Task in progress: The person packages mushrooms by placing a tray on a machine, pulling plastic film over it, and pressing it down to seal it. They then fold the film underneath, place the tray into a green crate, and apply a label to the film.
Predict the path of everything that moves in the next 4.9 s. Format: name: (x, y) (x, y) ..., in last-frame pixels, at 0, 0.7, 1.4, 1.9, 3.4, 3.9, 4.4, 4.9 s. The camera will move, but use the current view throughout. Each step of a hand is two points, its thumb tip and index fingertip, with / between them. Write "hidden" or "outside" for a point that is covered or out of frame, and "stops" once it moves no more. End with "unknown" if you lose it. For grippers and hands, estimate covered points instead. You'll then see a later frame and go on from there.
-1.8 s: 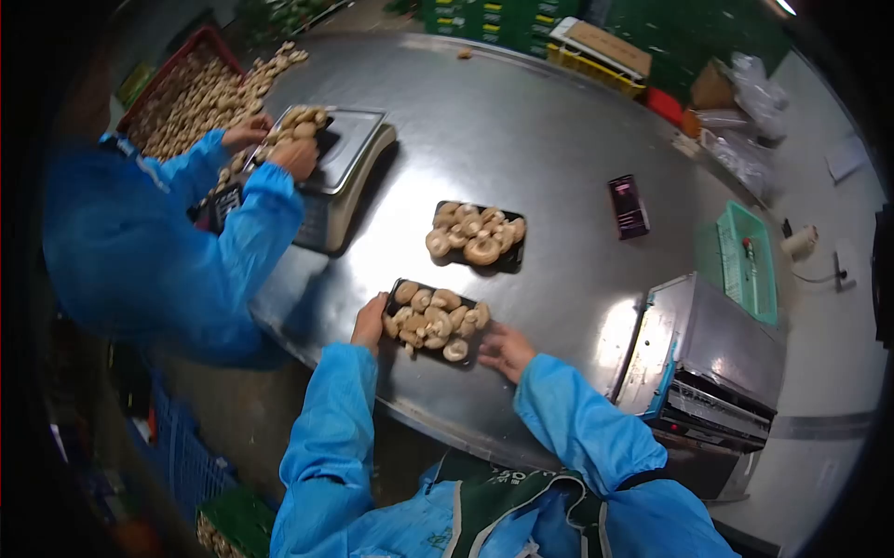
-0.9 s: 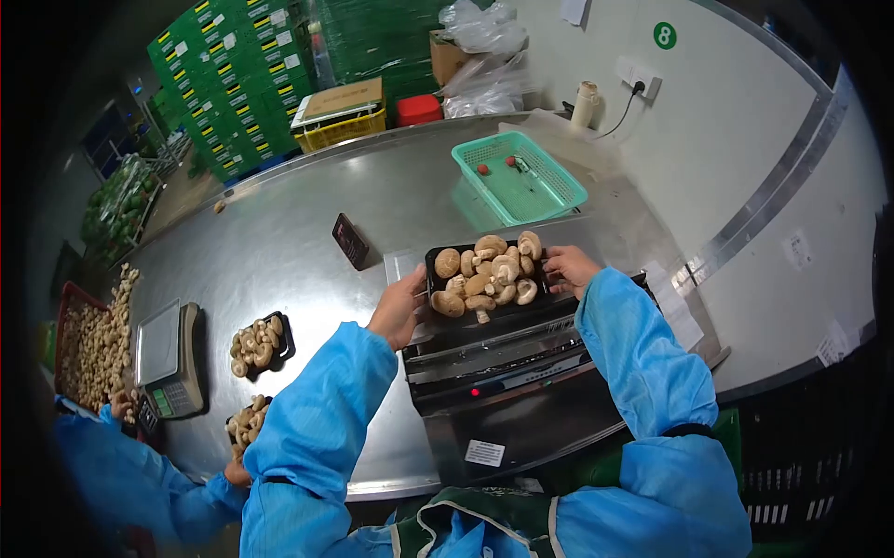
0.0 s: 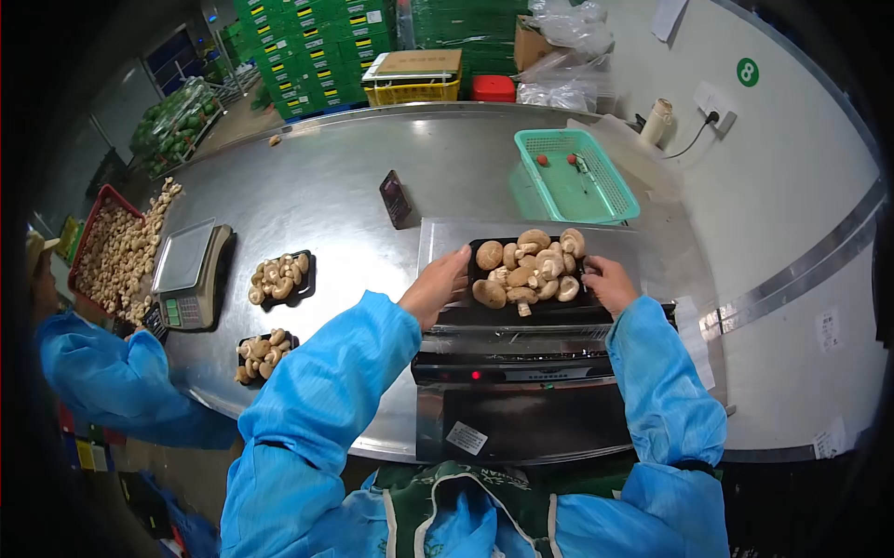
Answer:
black tray of mushrooms: (528, 272) (526, 271) (526, 271) (526, 271) (517, 423) (515, 431) (509, 448) (444, 557)
clear plastic film: hidden (534, 336) (534, 341) (534, 199) (523, 416) (522, 427) (512, 448) (449, 550)
left hand: (467, 245)/(466, 257) (429, 338)/(456, 336) (425, 342)/(426, 342) (446, 192)/(484, 172) (454, 407)/(472, 408) (438, 413)/(437, 421) (468, 406)/(466, 402) (438, 509)/(465, 511)
right hand: (582, 276)/(581, 262) (642, 340)/(620, 332) (648, 324)/(646, 325) (621, 211)/(593, 194) (600, 401)/(585, 403) (604, 418)/(592, 430) (567, 456)/(564, 452) outside/(478, 548)

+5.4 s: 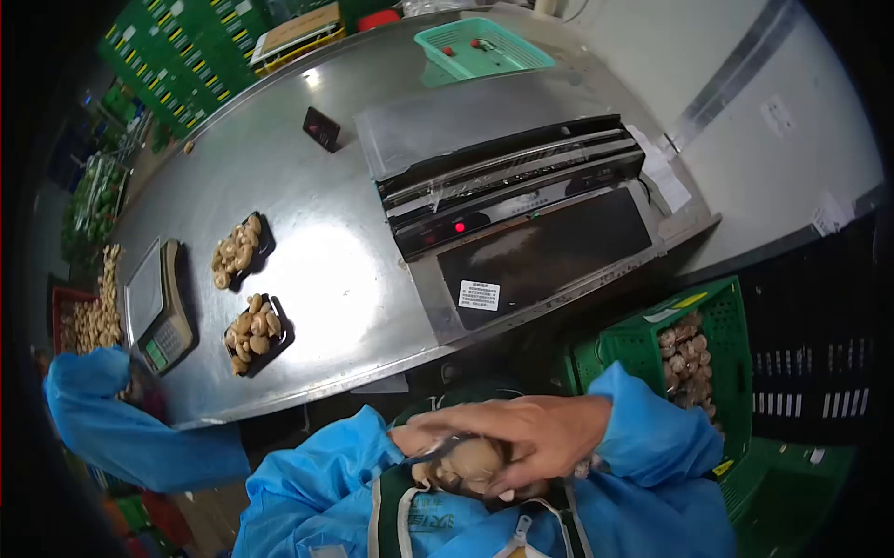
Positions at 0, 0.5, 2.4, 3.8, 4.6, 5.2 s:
black tray of mushrooms: (472, 465) (476, 426) (671, 481) (680, 475) hidden hidden
clear plastic film: (472, 465) (479, 427) (674, 480) (683, 474) hidden hidden
left hand: (480, 447)/(521, 424) (421, 351)/(449, 345) (655, 467)/(656, 470) (652, 463)/(661, 468) (510, 357)/(508, 345) (559, 284)/(561, 276)
right hand: (504, 495)/(435, 417) (555, 420)/(534, 408) (698, 480)/(697, 486) (662, 477)/(690, 458) (693, 344)/(692, 332) (689, 184)/(689, 185)

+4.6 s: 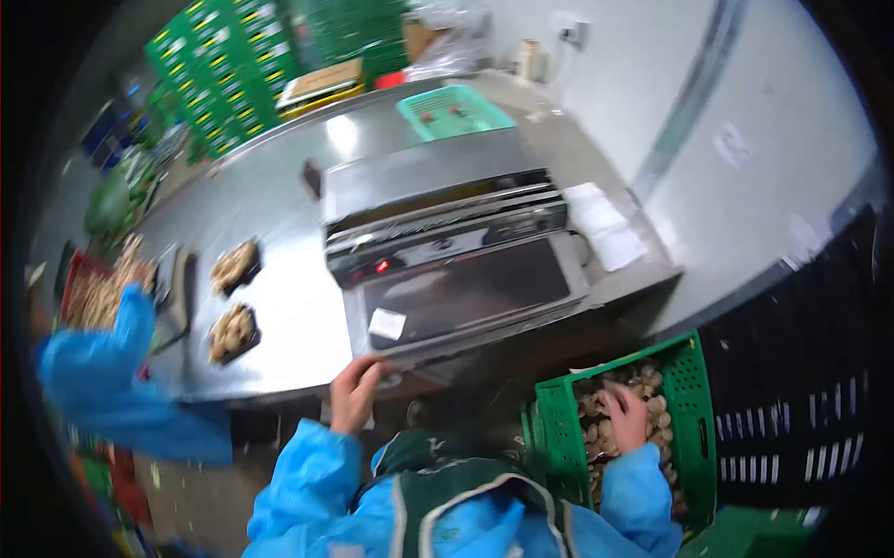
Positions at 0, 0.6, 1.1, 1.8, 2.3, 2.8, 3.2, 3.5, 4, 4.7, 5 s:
white sheet of green labels: (603, 226) (593, 218) (655, 292) (584, 342) (547, 370) (501, 380) (502, 384) (539, 399) (527, 408) (547, 415) (563, 419)
small green and white label: hidden hidden hidden (599, 233) (617, 347) (574, 380) (591, 389) (624, 395) (664, 383) (660, 416) (662, 401)
left hand: (380, 367)/(386, 360) (421, 309)/(430, 305) (572, 291)/(587, 303) (555, 332)/(569, 326) (517, 344)/(528, 333) (526, 348)/(531, 341) (553, 358)/(557, 355) (597, 368)/(597, 364) (582, 377)/(574, 377) (582, 371)/(579, 371) (601, 376)/(599, 376)
right hand: (609, 396)/(612, 384) (626, 232)/(627, 234) (710, 292)/(710, 283) (612, 414)/(596, 400) (624, 366)/(627, 354) (577, 393)/(585, 387) (597, 394)/(602, 389) (629, 398)/(633, 392) (664, 384)/(665, 383) (662, 418)/(665, 412) (663, 412)/(666, 404)

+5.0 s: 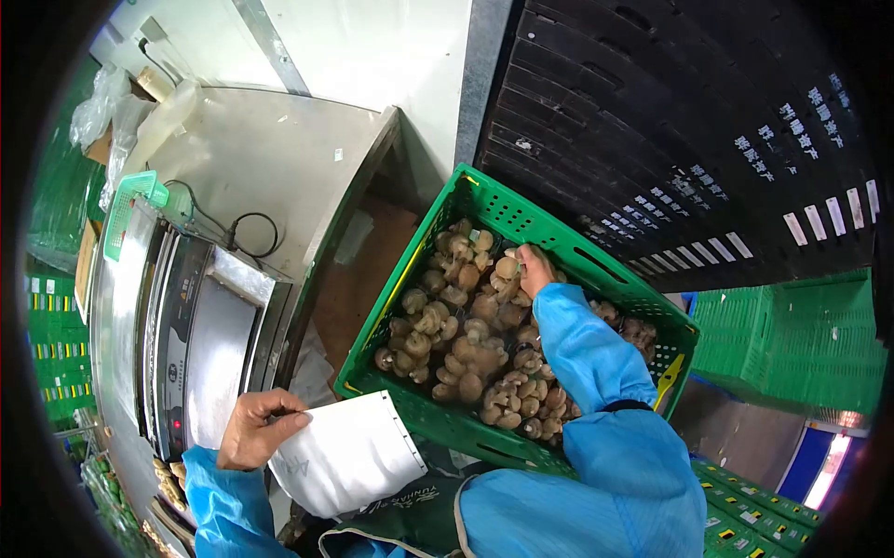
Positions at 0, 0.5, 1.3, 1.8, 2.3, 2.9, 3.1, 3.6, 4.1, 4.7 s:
white sheet of green labels: (346, 455) (322, 465) (326, 506) (303, 478) (295, 490) (270, 491) (279, 496) (293, 544) outside outside
left hand: (304, 422)/(306, 419) (292, 457)/(289, 436) (268, 489)/(276, 485) (271, 507)/(277, 498) (251, 518)/(253, 507) (259, 529)/(233, 503) (260, 524)/(242, 512) (238, 535)/(234, 529) (272, 556)/(276, 548) (275, 547)/(288, 546)
right hand: (526, 266)/(521, 255) (362, 424)/(356, 410) (434, 520)/(412, 521) (416, 436)/(418, 427) (391, 449)/(388, 445) (392, 500)/(389, 492) (398, 502)/(395, 495) (388, 532)/(382, 529) outside/(296, 541) outside

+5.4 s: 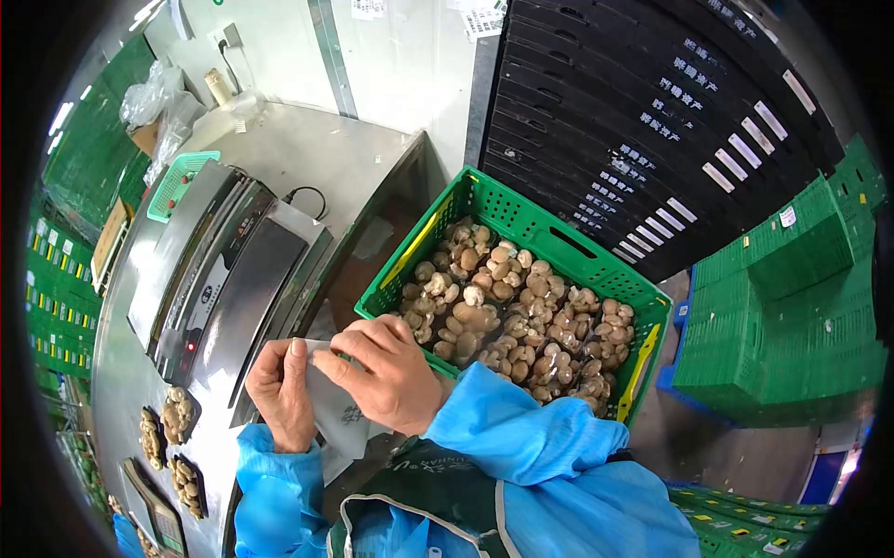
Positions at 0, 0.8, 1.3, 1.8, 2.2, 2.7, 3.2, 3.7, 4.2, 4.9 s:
white sheet of green labels: (342, 405) (341, 403) (356, 410) (390, 399) (388, 413) (356, 413) (349, 415) (381, 413) (405, 418) (387, 435)
small green and white label: hidden (557, 279) (564, 272) (574, 289) hidden hidden hidden (587, 295) (587, 295) hidden
small green and white label: hidden hidden hidden hidden hidden (345, 378) (339, 367) (535, 341) (633, 318) (482, 287)
left hand: (298, 343)/(306, 353) (270, 378)/(281, 393) (287, 391)/(296, 406) (332, 389)/(329, 406) (326, 388)/(329, 397) (327, 390)/(323, 381) (321, 376)/(320, 367) (340, 364)/(338, 353) (358, 386)/(353, 377) (342, 417)/(337, 412)
right hand: (343, 375)/(324, 354) (561, 280)/(556, 276) (565, 279)/(562, 271) (587, 299)/(580, 289) (456, 341)/(446, 321) (358, 379)/(347, 366) (354, 373)/(344, 361) (379, 374)/(373, 364) (626, 312)/(628, 309) (490, 285)/(487, 274)

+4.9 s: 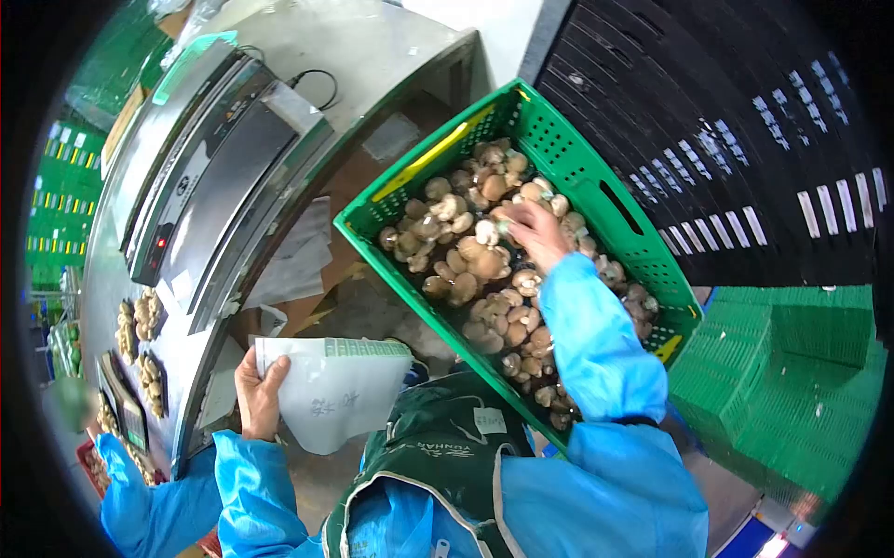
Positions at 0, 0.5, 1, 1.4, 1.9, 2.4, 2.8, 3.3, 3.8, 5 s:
white sheet of green labels: (335, 391) (310, 397) (302, 389) (299, 391) (308, 386) (308, 396) (335, 385) (329, 395) (348, 398) (357, 404)
small green and white label: (500, 227) hidden hidden hidden hidden hidden hidden (493, 245) stops
small green and white label: hidden hidden (305, 353) (297, 343) (310, 341) (302, 349) (433, 298) (540, 260) (552, 267) hidden
left hand: (286, 360)/(283, 350) (249, 398)/(248, 398) (254, 361)/(253, 350) (251, 352)/(250, 340) (251, 357)/(250, 346) (259, 349)/(257, 339) (258, 345)/(259, 337) (258, 360)/(257, 352) (273, 360)/(272, 352) (280, 368)/(277, 356)
right hand: (510, 228)/(510, 213) (453, 192)/(460, 173) (321, 371)/(319, 352) (315, 343)/(298, 319) (326, 362)/(334, 351) (323, 352)/(312, 345) (444, 294)/(439, 285) (532, 247)/(532, 237) (550, 273)/(552, 263) (417, 382)/(418, 368)

